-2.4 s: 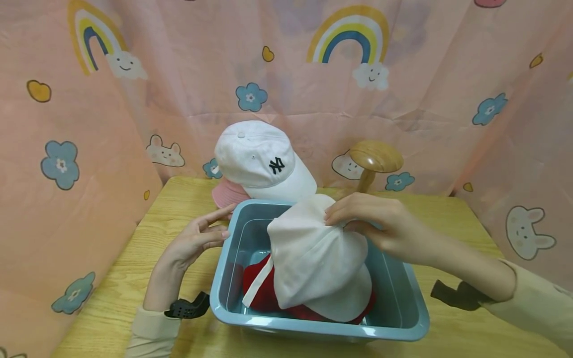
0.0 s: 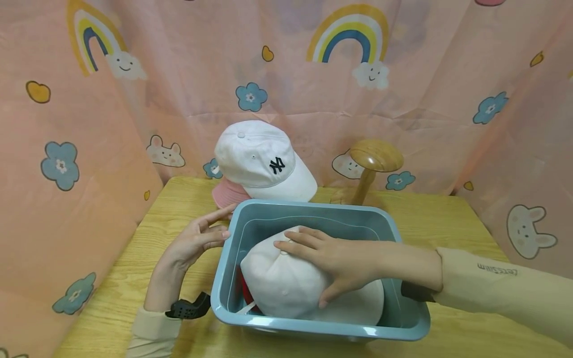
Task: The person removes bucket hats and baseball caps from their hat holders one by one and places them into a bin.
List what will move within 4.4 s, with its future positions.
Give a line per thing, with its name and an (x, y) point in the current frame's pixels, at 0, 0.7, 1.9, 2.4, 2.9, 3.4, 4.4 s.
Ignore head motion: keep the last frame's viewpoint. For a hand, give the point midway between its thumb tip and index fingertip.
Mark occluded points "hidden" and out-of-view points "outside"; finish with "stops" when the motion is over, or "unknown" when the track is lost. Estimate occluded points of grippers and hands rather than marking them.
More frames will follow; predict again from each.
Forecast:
right hand: (305, 271) (293, 276) (290, 270) (295, 268) (302, 264) (312, 259) (301, 227)

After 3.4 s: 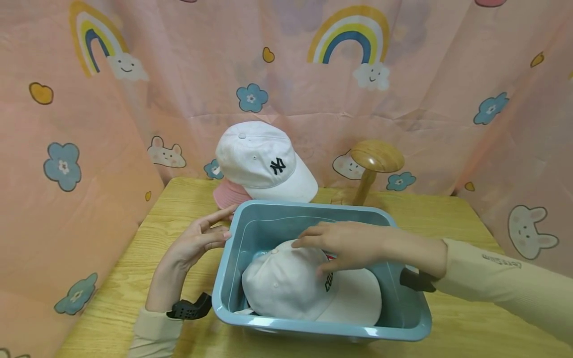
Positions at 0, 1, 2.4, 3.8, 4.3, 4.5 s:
right hand: (313, 260) (302, 227) (278, 173) (260, 141) (254, 136) (253, 137)

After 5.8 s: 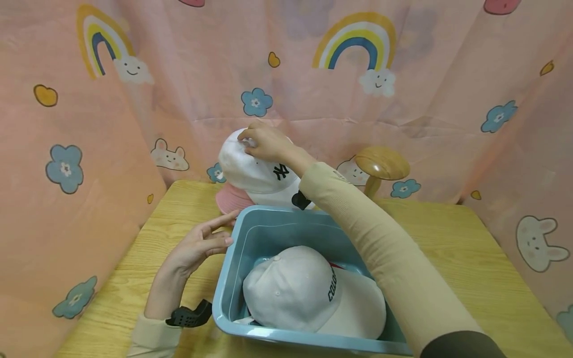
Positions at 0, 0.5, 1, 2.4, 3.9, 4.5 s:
white NY baseball cap: (264, 170) (264, 172) (265, 171) (267, 165) (282, 157) (292, 153)
right hand: (251, 146) (251, 147) (252, 142) (268, 129) (302, 119) (313, 112)

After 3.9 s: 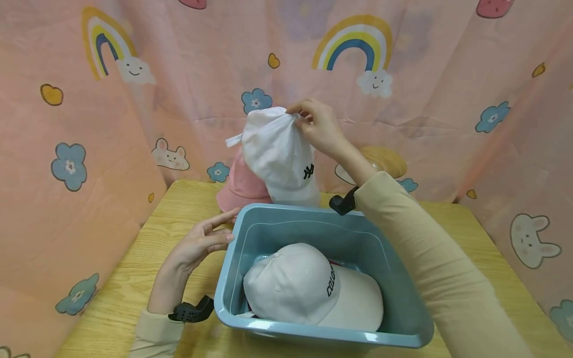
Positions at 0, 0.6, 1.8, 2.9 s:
white NY baseball cap: (282, 156) (292, 152) (308, 141) (318, 147)
right hand: (301, 118) (312, 112) (335, 97) (354, 100)

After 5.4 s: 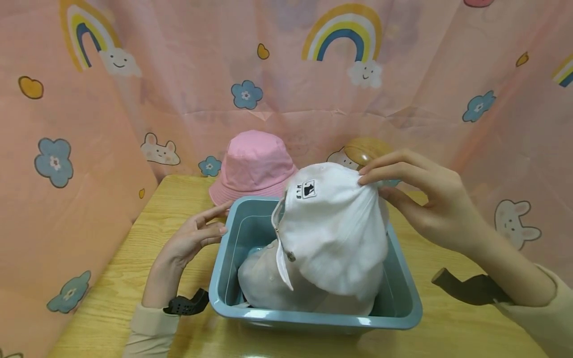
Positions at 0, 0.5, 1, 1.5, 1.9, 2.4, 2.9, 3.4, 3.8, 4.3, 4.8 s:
white NY baseball cap: (333, 232) (325, 243) (317, 251) (310, 257) (304, 263) (300, 263) (296, 263) (296, 267) (295, 270) stops
right hand: (377, 187) (365, 203) (347, 211) (328, 219) (313, 223) (308, 219) (295, 233) (289, 263) (285, 269) (280, 273) (279, 278)

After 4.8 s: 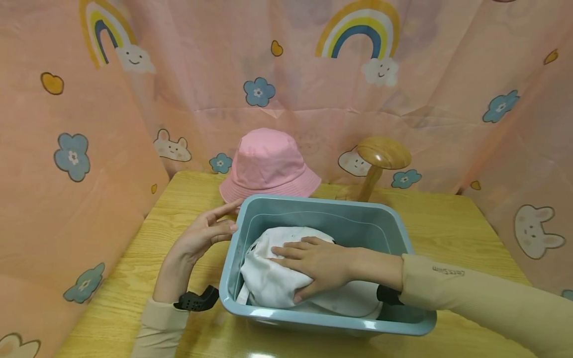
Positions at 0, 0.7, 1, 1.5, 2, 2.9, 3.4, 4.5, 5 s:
right hand: (289, 278) (290, 279) (293, 273) (300, 260) (297, 237) (292, 193) (288, 176) (280, 148) (277, 143)

